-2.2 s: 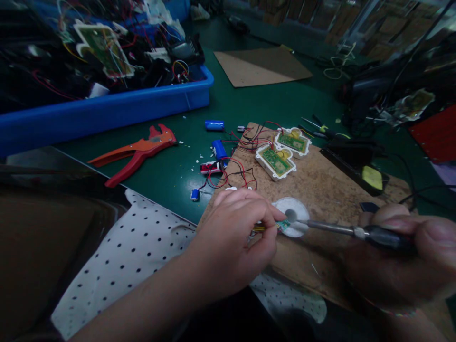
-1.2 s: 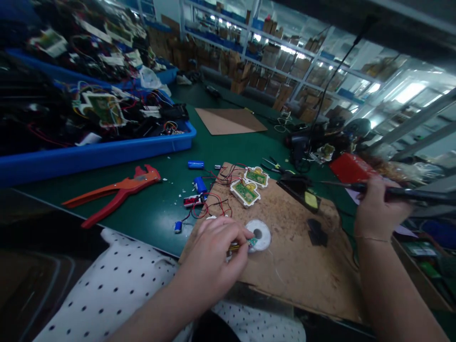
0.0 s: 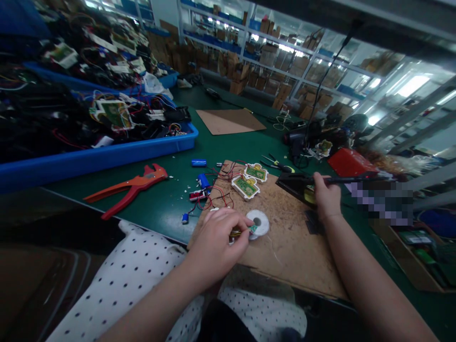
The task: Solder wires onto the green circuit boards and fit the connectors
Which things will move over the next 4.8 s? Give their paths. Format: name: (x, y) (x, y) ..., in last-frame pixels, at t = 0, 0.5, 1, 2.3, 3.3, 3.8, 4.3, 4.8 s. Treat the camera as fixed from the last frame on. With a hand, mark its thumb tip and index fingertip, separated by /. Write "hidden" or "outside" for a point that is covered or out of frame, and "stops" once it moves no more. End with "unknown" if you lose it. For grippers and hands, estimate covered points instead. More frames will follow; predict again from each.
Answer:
black soldering iron: (329, 181) (318, 182) stops
circuit board in white housing: hidden (226, 236) (235, 240) (231, 223) stops
small green wired circuit board: (253, 228) (247, 219) (252, 213) (244, 210) (249, 201) (250, 201) hidden hidden
black heat-shrink sleeve: hidden hidden (323, 228) (274, 179) (258, 191) (258, 193) (252, 199) (251, 201)
left hand: (246, 232)/(248, 237) (244, 241)/(241, 222) (251, 222)/(245, 228) (245, 211)/(238, 226) (245, 203)/(246, 213) (246, 202)/(246, 212) (247, 203)/(244, 210) (243, 212)/(239, 204)

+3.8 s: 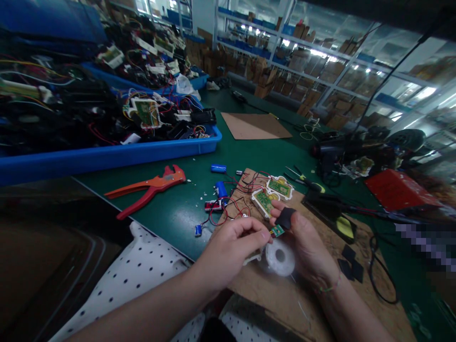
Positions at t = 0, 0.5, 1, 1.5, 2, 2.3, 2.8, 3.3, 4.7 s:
small green wired circuit board: (277, 231) hidden hidden hidden (284, 224) (276, 221) (283, 222) (289, 223) hidden
black heat-shrink sleeve: (286, 219) (278, 225) (276, 227) (277, 227) (273, 231) (266, 234) (263, 231) hidden hidden
left hand: (272, 232)/(270, 243) (272, 232)/(267, 239) (265, 239)/(261, 228) (268, 242)/(262, 240) (274, 247)/(258, 223) (269, 247)/(270, 223) (255, 234)/(265, 221) (266, 239)/(272, 231) unknown
right hand: (291, 213)/(276, 204) (282, 222)/(270, 211) (275, 230)/(267, 216) (276, 229)/(267, 215) (271, 240)/(269, 226) (269, 237)/(261, 231) (286, 215)/(283, 220) (292, 218)/(293, 227) outside/(409, 183)

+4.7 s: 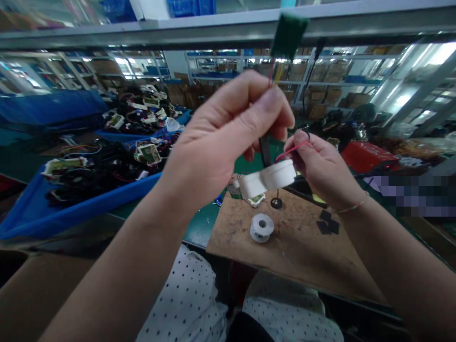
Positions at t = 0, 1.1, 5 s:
circuit board in white housing: (267, 180) (273, 208) (272, 206)
small green wired circuit board: (289, 36) (263, 233) (261, 224)
left hand: (275, 99)/(294, 124) (258, 231)/(272, 222) (187, 186)/(178, 189)
right hand: (296, 132)/(287, 152) (282, 219)/(278, 199) (294, 226)/(293, 222)

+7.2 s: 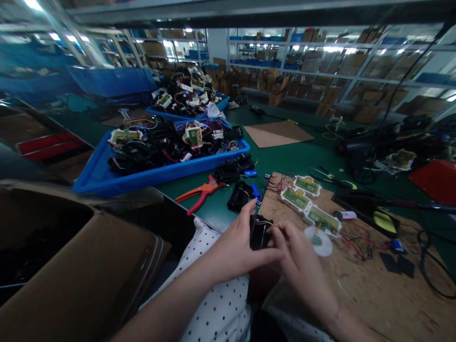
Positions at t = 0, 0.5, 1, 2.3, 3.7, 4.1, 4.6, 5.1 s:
small green wired circuit board: (316, 240) (316, 240) (316, 240) (316, 240) (314, 240) (308, 242) (305, 237) (305, 238)
black plastic battery holder: (261, 233) (269, 242) (269, 222) (263, 216) stops
left hand: (281, 252)/(255, 201) (263, 229)/(263, 227) (259, 218)/(254, 214) (310, 205)/(303, 208) (314, 236)/(308, 240) (311, 234)/(306, 237) (306, 238)/(301, 239) (306, 238)/(301, 243)
right hand: (274, 230)/(269, 235) (333, 243)/(322, 247) outside/(455, 221) (442, 226)/(440, 225) (341, 243)/(329, 235) (325, 240)/(318, 234) (323, 235)/(323, 234) (321, 235)/(323, 234)

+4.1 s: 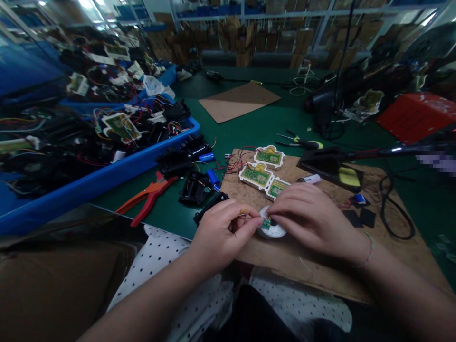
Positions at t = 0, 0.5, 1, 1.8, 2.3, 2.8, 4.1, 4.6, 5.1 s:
black soldering iron: (363, 154) (363, 154) (363, 154) (376, 153) (427, 169) (348, 224) (322, 222) (322, 222) (329, 221)
left hand: (260, 219)/(257, 223) (256, 224)/(253, 225) (258, 223)/(254, 229) (255, 225)/(255, 231) stops
right hand: (278, 220)/(269, 216) (276, 215)/(276, 213) (274, 215)/(276, 214) (358, 157)/(357, 161) outside/(424, 164) (366, 210)/(345, 222) (321, 205)/(319, 216) (320, 206)/(320, 217) (330, 204)/(327, 216)

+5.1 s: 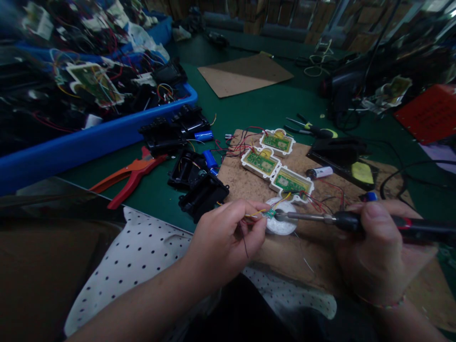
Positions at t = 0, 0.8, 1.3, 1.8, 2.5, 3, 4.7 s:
black soldering iron: (353, 222) (310, 194) (309, 194) (309, 196) (310, 196) (310, 196) (382, 212)
left hand: (261, 221)/(261, 226) (262, 223)/(266, 213) (233, 212)/(237, 177) (243, 175)/(243, 167) (257, 220)/(261, 225) (259, 222)/(259, 220) (258, 225)/(258, 228)
right hand: (360, 203)/(350, 217) (280, 212)/(294, 182) (280, 212)/(294, 184) (280, 211)/(293, 184) (281, 212)/(294, 185) (280, 212)/(293, 185) (448, 208)/(376, 204)

